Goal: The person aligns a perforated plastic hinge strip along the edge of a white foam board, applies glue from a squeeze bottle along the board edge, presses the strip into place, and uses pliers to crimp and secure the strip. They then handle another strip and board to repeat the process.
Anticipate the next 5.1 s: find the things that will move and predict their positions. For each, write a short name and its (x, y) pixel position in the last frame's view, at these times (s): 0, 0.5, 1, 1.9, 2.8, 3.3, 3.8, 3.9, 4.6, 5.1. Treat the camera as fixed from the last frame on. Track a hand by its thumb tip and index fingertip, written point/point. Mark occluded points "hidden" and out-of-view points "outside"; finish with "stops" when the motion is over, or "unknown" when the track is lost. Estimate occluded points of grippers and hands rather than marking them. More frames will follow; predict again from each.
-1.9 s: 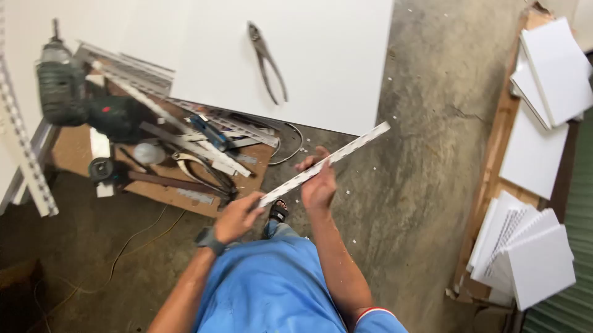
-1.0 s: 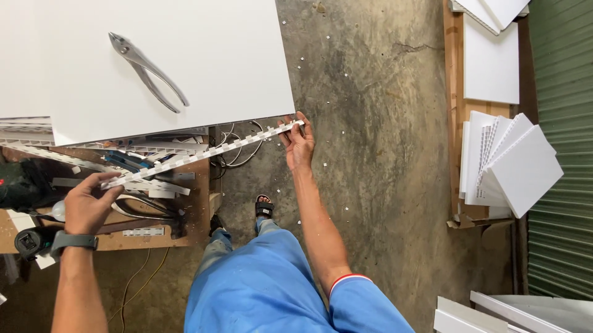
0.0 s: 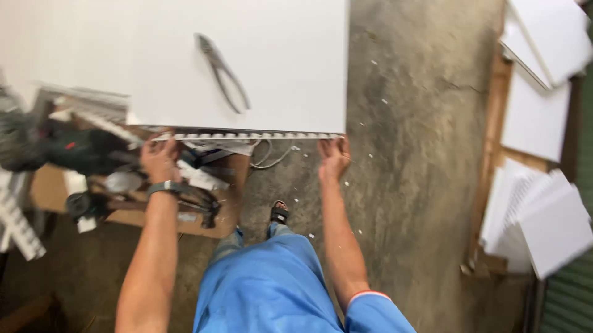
white perforated plastic strip: (248, 136) (243, 132) (246, 133) (247, 138) (234, 138) (236, 139) (233, 137) (231, 137) (255, 155) (259, 160)
left hand: (174, 139)/(160, 133) (170, 130)/(156, 129) (170, 131)/(150, 131) (189, 134)/(156, 134) (183, 138)/(152, 135) (177, 139)/(149, 136) (242, 136)/(205, 131) (251, 139)/(204, 139) (261, 153)/(224, 138) (217, 160)/(178, 142)
right hand: (338, 139)/(340, 133) (333, 135)/(337, 128) (332, 135)/(338, 131) (333, 139)/(341, 137) (325, 139)/(338, 138) (324, 139)/(335, 137) (318, 139)/(328, 137) (318, 139)/(328, 136) (291, 163)/(289, 135) (289, 159)/(286, 139)

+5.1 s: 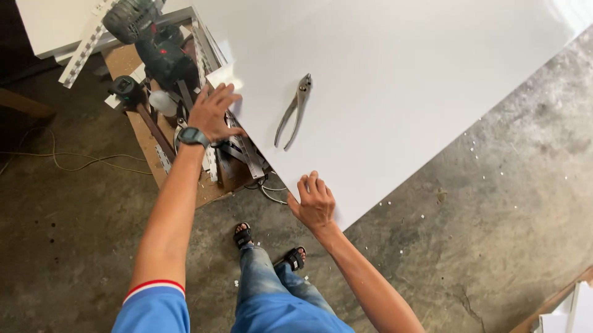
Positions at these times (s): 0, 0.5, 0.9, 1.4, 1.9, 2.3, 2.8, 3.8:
white perforated plastic strip: (271, 169) (267, 158) (266, 154) (268, 160) (279, 164) (281, 164) (287, 163) (192, 168)
left hand: (247, 137)/(240, 97) (242, 113)/(234, 83) (227, 96)/(235, 83) (229, 101)/(210, 61) (251, 105)/(241, 94) (251, 105)/(235, 91) (265, 107)/(242, 92) (118, 121)/(119, 107)
right hand: (290, 193)/(304, 178) (292, 192)/(306, 178) (292, 192)/(306, 178) (292, 195)/(309, 182) (298, 195)/(313, 182) (299, 197)/(314, 183) (305, 195)/(320, 182) (268, 233)/(272, 219)

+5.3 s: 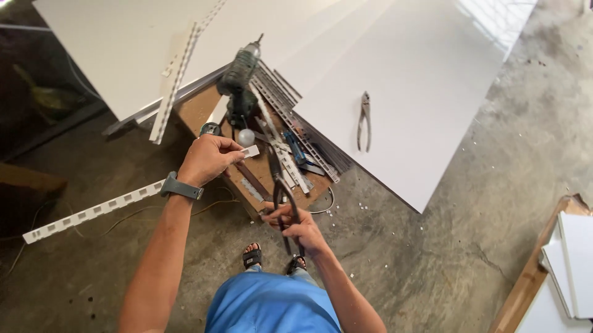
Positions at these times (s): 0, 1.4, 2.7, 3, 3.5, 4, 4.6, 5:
white perforated plastic strip: (144, 192) (192, 193) (170, 190) (167, 196) (164, 200) (163, 204) (167, 206) (175, 207)
large dark metal snips: (281, 190) (304, 196) (292, 192) (292, 192) (291, 192) (287, 191) (285, 191) (291, 185)
left hand: (242, 155)/(243, 155) (288, 154)/(283, 157) (269, 150)/(269, 153) (267, 152)/(267, 155) (264, 152)/(265, 154) (261, 153)/(262, 157) (258, 154)/(258, 158) (259, 162)/(260, 165)
right hand: (290, 233)/(278, 217) (317, 239)/(306, 182) (300, 227)/(284, 194) (302, 229)/(286, 187) (300, 228)/(283, 185) (296, 225)/(283, 184) (292, 218)/(281, 184) (298, 218)/(285, 184)

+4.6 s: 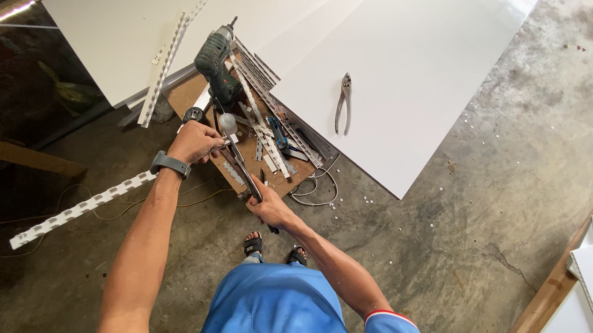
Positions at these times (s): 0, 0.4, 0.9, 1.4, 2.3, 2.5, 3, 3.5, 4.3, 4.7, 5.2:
white perforated plastic strip: (122, 188) (128, 190) (182, 218) (163, 203) (290, 132) (323, 151) (324, 153) (327, 151) (327, 147) (322, 150) (319, 144)
large dark metal snips: (248, 179) (256, 173) (262, 166) (257, 157) (254, 167) stops
left hand: (221, 140)/(223, 144) (220, 148)/(222, 151) (200, 167)/(208, 162) (185, 151)/(193, 148) (245, 62)/(255, 56) (264, 93)/(275, 89) (272, 115)/(265, 115) (280, 113)/(271, 107) (326, 150)/(304, 119) (325, 153)/(308, 124) (301, 137)/(298, 112)
right hand: (252, 206)/(245, 172) (261, 207)/(251, 172) (256, 186)/(271, 162) (253, 177)/(266, 152) (343, 229)/(339, 227) (381, 217)/(384, 211) (391, 205)/(396, 204) (393, 206)/(395, 207) (387, 203)/(399, 202) (380, 192)/(401, 185) (353, 173)/(360, 160)

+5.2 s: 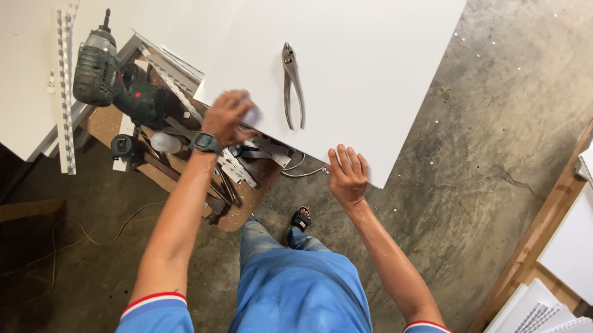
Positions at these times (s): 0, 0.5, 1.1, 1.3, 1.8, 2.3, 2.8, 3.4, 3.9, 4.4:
white perforated plastic strip: (283, 143) (286, 144) (287, 145) (288, 146) (267, 150) (267, 150) (268, 155) (272, 160) (278, 156) (281, 153)
translucent glue squeeze bottle: (165, 142) (165, 142) (165, 142) (165, 142) (154, 147) (287, 215) (407, 237) (408, 232) (395, 233) (384, 219)
left hand: (262, 137)/(250, 109) (244, 127)/(229, 95) (263, 140)/(247, 136) (197, 161)/(177, 165) (172, 144)/(155, 138) (300, 220)/(286, 200) (316, 169)/(314, 172) (306, 171)/(305, 170) (310, 171)/(308, 170) (278, 151)/(279, 153)
right hand: (327, 165)/(332, 151) (334, 166)/(333, 153) (337, 169)/(335, 152) (337, 173)/(337, 152) (301, 199)/(308, 178) (282, 225)/(293, 197) (389, 242)/(402, 218) (394, 240)/(399, 218) (382, 239)/(390, 217) (373, 226)/(386, 188)

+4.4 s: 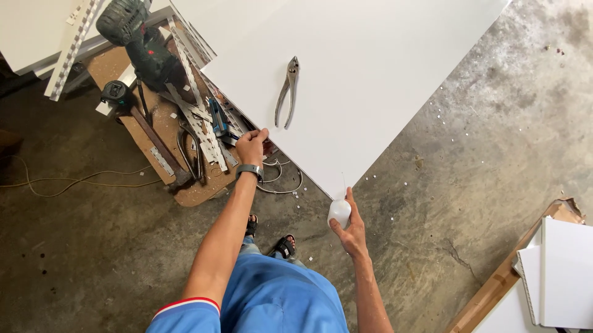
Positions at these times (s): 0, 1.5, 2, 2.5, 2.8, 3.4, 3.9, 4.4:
white perforated plastic strip: (266, 138) (279, 135) stops
translucent glue squeeze bottle: (339, 213) (266, 124) (262, 120) (261, 118) (261, 119) (261, 119) (261, 118) (266, 122)
right hand: (328, 219)/(349, 190) (257, 131)/(274, 116) (255, 128)/(271, 113) (255, 127)/(271, 112) (256, 128)/(271, 113) (255, 128)/(270, 112) (255, 127)/(271, 111) (260, 131)/(275, 115)

